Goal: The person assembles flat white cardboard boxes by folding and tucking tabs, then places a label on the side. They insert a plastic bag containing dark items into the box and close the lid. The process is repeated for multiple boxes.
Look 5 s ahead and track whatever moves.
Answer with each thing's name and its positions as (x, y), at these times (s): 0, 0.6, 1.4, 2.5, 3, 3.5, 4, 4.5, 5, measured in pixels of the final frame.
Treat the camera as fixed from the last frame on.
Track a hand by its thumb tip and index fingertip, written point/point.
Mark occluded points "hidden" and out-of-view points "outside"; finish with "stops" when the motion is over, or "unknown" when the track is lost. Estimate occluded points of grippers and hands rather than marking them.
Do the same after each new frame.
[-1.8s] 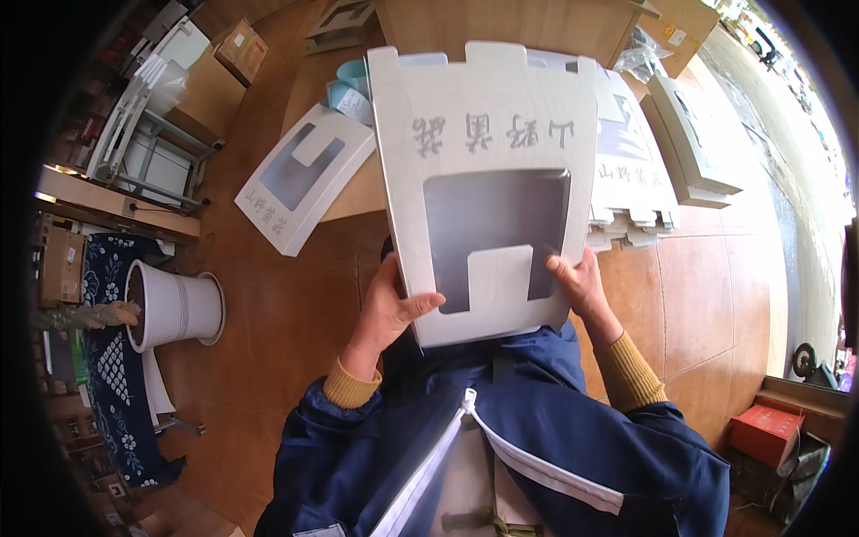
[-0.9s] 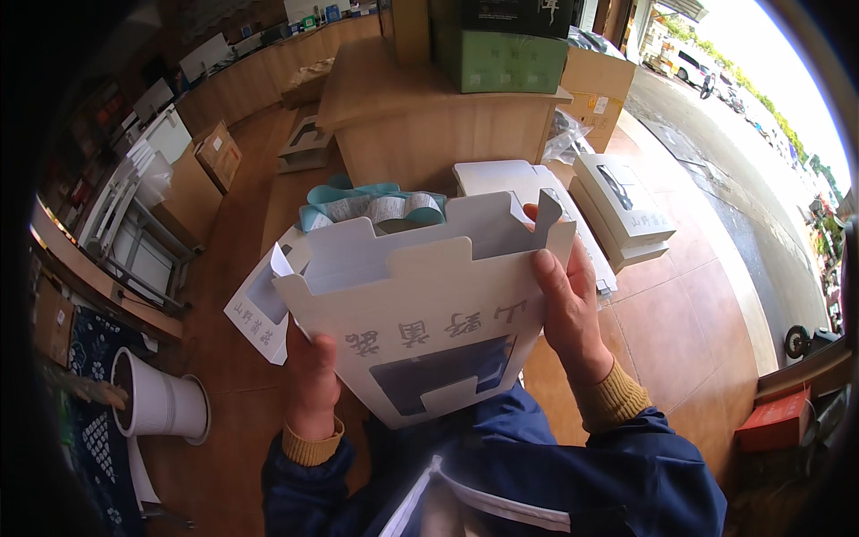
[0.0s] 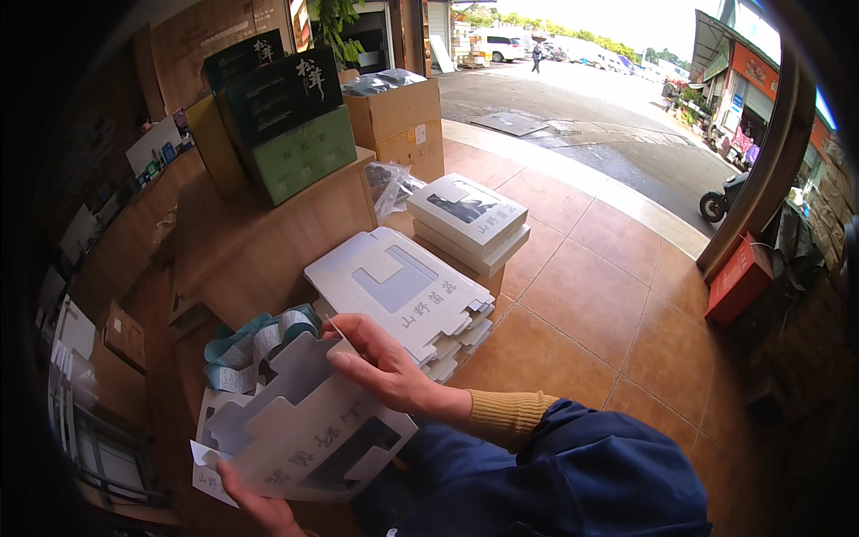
white cardboard box with window: (306, 423) (337, 422) (339, 423) (348, 421) (341, 420) (343, 418) (336, 419) (338, 421) (334, 414)
left hand: (211, 466)/(222, 436) (240, 456)/(232, 426) (244, 438)/(239, 414) (271, 429)/(264, 402) (270, 418)/(264, 398) (272, 419)/(267, 405) (259, 429)/(250, 390) (277, 469)/(228, 407) (276, 448)/(234, 413)
right hand: (336, 363)/(325, 327) (365, 351)/(344, 322) (346, 356)/(324, 360) (343, 384)/(323, 369) (329, 379)/(313, 367) (331, 381)/(318, 366) (323, 385)/(305, 359) (375, 403)/(307, 363) (340, 394)/(279, 306)

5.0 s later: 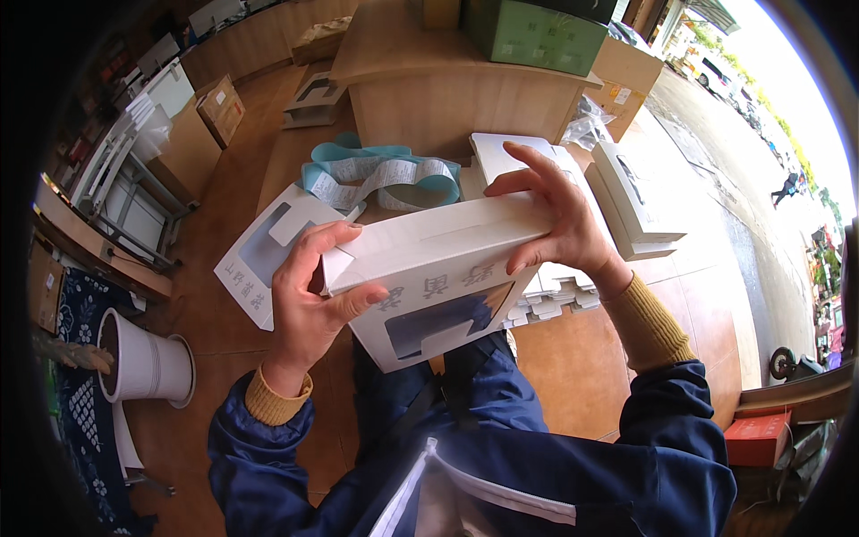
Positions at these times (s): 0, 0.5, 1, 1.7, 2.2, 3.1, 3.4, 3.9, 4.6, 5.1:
white cardboard box with window: (436, 285) (413, 145) (357, 248) (399, 247) (341, 282) (431, 317) stops
strip of labels on blue backing: (380, 179) (380, 179) (380, 179) (380, 179) (380, 179) (375, 168) (391, 163) (413, 143) (428, 138) (422, 163)
white printed label: hidden hidden hidden hidden hidden hidden hidden hidden (409, 144) (465, 143)
left hand: (387, 291)/(350, 222) (300, 295)/(261, 262) (301, 302)/(307, 268) (332, 307)/(317, 286) (334, 354)/(330, 335) (358, 284)/(343, 269) (338, 198)/(336, 182) (376, 195)/(375, 181) (407, 177)/(411, 169) (378, 164)/(365, 136)
right hand: (503, 278)/(496, 146) (537, 137)/(530, 131) (509, 255)/(494, 230) (471, 346)/(475, 288) (379, 406)/(356, 382) (450, 116)/(453, 118) (468, 95)/(467, 93) (508, 90)/(502, 77) (415, 167)/(418, 157) (477, 131)/(475, 144)

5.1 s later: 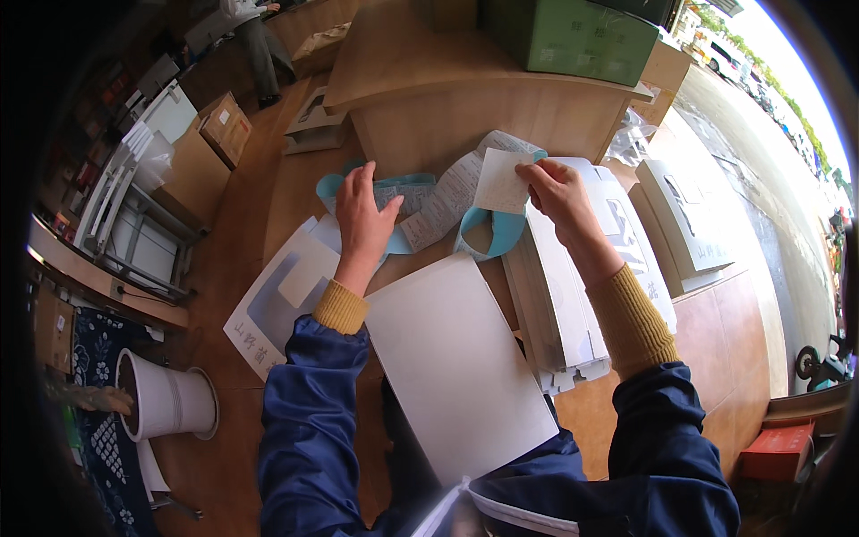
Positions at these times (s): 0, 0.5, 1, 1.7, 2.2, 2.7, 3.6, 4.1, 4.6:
white cardboard box with window: (460, 365) (460, 365) (460, 365) (460, 365) (460, 365) (460, 365) (451, 366) (414, 352) (456, 345)
white printed label: (503, 181) (413, 235) (440, 337) (452, 368) (454, 362) (455, 362) (449, 372) hidden hidden
left hand: (397, 204)/(378, 171) (420, 276)/(412, 277) (399, 349)/(406, 339) (440, 379)/(409, 353) (439, 375)/(404, 344) (438, 375)/(407, 345) (398, 371)/(379, 360) (409, 481)/(395, 418) (346, 345)/(345, 298)
right hand: (518, 166)/(516, 181) (509, 248)/(479, 239) (479, 340)/(480, 333) (475, 363)/(486, 363) (474, 356)/(489, 355) (474, 357)/(487, 357) (475, 336)/(455, 326) (442, 495)/(470, 384) (553, 369)/(537, 307)

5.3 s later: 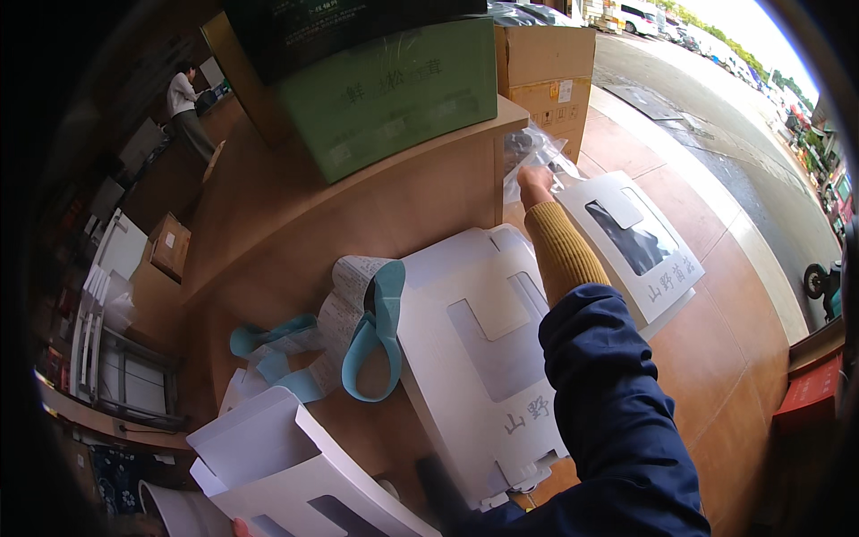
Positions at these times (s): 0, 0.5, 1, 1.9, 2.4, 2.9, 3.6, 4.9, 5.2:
white cardboard box with window: (302, 486) (311, 478) (390, 528) outside outside outside outside outside outside
clear plastic bag of dark items: (536, 158) (542, 98) (745, 160) (386, 435) (384, 413) (342, 497) outside outside outside
left hand: (245, 510)/(248, 493) (255, 512)/(259, 504) outside/(296, 503) outside/(308, 512) outside/(302, 511) (289, 527)/(263, 500) outside outside outside
right hand: (518, 167)/(542, 177) (567, 90)/(558, 91) unknown

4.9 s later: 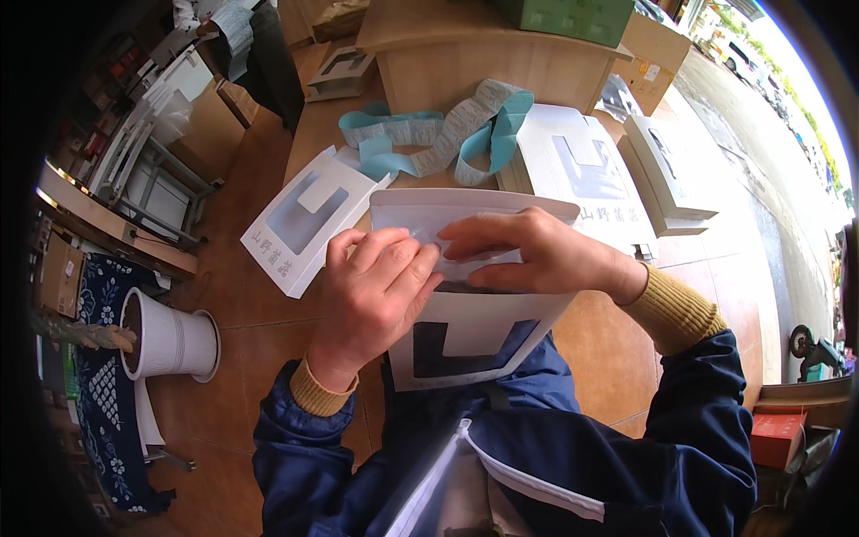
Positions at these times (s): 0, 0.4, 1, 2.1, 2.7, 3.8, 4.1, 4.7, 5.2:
clear plastic bag of dark items: (459, 264) (473, 273) (459, 280) (407, 273) (468, 330) (480, 334) (477, 340) stops
left hand: (432, 278)/(429, 257) (438, 298)/(420, 273) (349, 232)/(368, 214) (360, 254)/(387, 248) (352, 274)/(375, 252) (407, 312)/(412, 284) (414, 317)/(410, 286) (428, 309)/(424, 277) (420, 304)/(420, 273)
right hand: (481, 270)/(460, 242) (506, 320)/(516, 268) (502, 338)/(480, 266) (529, 243)/(508, 222) (538, 250)/(531, 232) (581, 300)/(562, 276) (549, 292)/(541, 264) (533, 297)/(513, 260) (542, 290)/(519, 259)

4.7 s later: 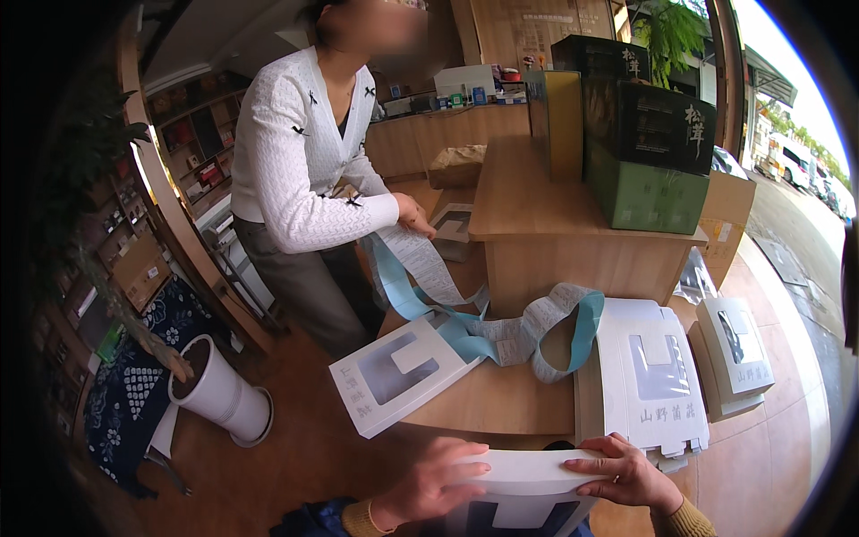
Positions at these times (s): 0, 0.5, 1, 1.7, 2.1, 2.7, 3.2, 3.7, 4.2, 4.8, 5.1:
white cardboard box with window: (526, 490) (524, 493) (529, 488) (528, 500) (516, 498) (516, 501) (520, 488) (505, 467) (540, 395) (750, 324) (745, 335)
clear plastic bag of dark items: (523, 525) (521, 526) (522, 528) (524, 531) (517, 527) outside (512, 511) (503, 477) (538, 394) (753, 315) (746, 326)
left hand: (484, 492)/(488, 468) (479, 488)/(486, 466) (482, 480)/(486, 465) (485, 498)/(483, 482) (484, 483)/(485, 465) (489, 486)/(496, 472) (476, 448)/(472, 416) (445, 467)/(457, 452) (467, 400)/(479, 391) (516, 432)/(511, 415) (459, 444)/(453, 430)
right hand: (575, 497)/(566, 465) (583, 493)/(572, 465) (583, 484)/(570, 466) (574, 505)/(570, 483) (574, 490)/(569, 472) (553, 493)/(557, 465) (585, 504)/(600, 446) (564, 449)/(558, 430) (589, 474)/(586, 454) (762, 357)/(754, 363) (765, 362)/(747, 379)

